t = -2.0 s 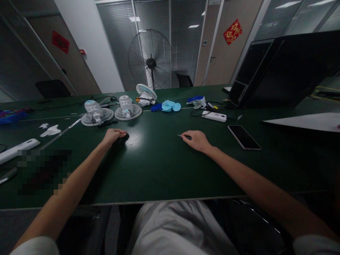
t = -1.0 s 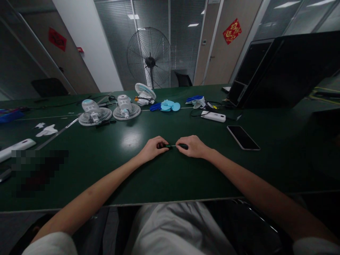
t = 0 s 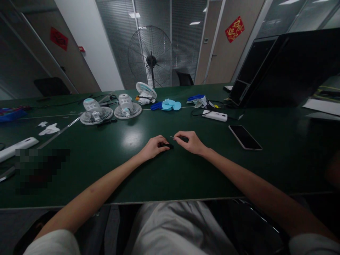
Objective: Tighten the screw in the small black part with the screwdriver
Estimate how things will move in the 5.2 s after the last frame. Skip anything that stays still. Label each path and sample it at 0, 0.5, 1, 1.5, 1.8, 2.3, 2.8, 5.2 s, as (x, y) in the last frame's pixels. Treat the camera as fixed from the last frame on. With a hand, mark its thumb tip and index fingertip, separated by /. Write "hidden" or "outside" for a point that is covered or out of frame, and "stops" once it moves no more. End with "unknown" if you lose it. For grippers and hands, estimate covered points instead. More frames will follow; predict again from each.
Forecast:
small black part: (166, 146) (165, 147) (112, 137) (113, 137) (113, 137) (113, 137) (113, 137) hidden
left hand: (169, 149)/(170, 146) (166, 149)/(168, 147) (115, 140)/(112, 137) (112, 137)/(107, 134) (107, 136)/(106, 133) (101, 133)/(102, 129) (103, 134)/(101, 131) unknown

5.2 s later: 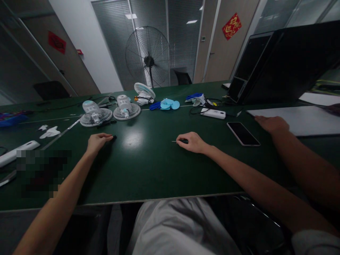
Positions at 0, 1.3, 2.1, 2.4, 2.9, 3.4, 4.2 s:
small black part: hidden (165, 146) (168, 146) (167, 147) (130, 141) (120, 138) (121, 138)

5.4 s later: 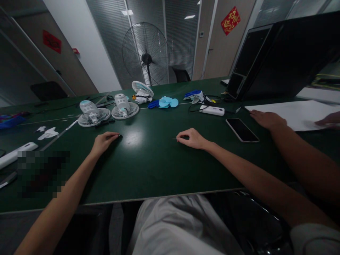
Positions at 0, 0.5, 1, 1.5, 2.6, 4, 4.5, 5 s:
small black part: (120, 137) (119, 138) (120, 136) (122, 134) (125, 134) (163, 142) (163, 142) (170, 139)
right hand: (178, 140)/(176, 141) (178, 140)/(176, 141) (178, 141)/(176, 141) (178, 140)/(176, 141) (178, 141)/(176, 141) (174, 141)/(171, 142) (177, 136)/(175, 138) (179, 132)/(177, 135)

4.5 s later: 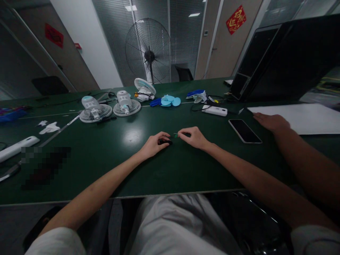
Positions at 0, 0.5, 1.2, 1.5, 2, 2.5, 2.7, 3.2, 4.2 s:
small black part: (165, 141) (172, 138) (123, 134) stops
left hand: (169, 145)/(170, 137) (173, 140)/(176, 138) (125, 133)/(126, 129) (124, 132)/(126, 132) (112, 133)/(113, 133) (111, 134)/(110, 135) (111, 134)/(110, 134) (114, 135)/(112, 133) (122, 134)/(120, 132)

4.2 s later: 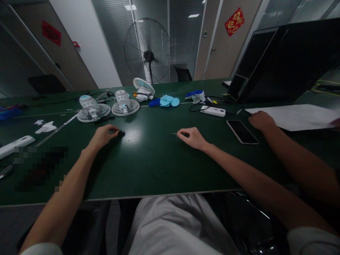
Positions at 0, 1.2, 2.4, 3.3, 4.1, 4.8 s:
small black part: (121, 134) (122, 134) (160, 146) (161, 146) (162, 146) (126, 134)
small black-handled screwdriver: (182, 134) (182, 135) (178, 144) (179, 144) stops
left hand: (120, 133)/(119, 131) (122, 133)/(120, 132) (164, 149)/(165, 146) (164, 149)/(164, 145) (163, 148)/(165, 146) (126, 135)/(125, 131)
right hand: (179, 135)/(177, 137) (178, 136)/(177, 137) (175, 147)/(172, 147) (176, 145)/(174, 145) (176, 142)/(174, 142) (176, 143)/(174, 142)

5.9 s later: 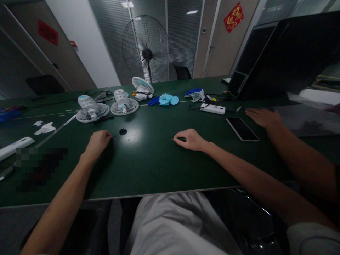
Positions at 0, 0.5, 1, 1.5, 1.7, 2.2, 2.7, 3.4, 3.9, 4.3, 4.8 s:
left hand: (111, 138)/(111, 139) (116, 133)/(113, 133) (116, 131)/(117, 129) (117, 130)/(116, 128) (114, 131)/(115, 129) (123, 130)/(124, 128) (124, 131)/(123, 129) (125, 131)/(124, 129) (125, 132)/(126, 128) (126, 132)/(126, 130) (127, 134)/(126, 132)

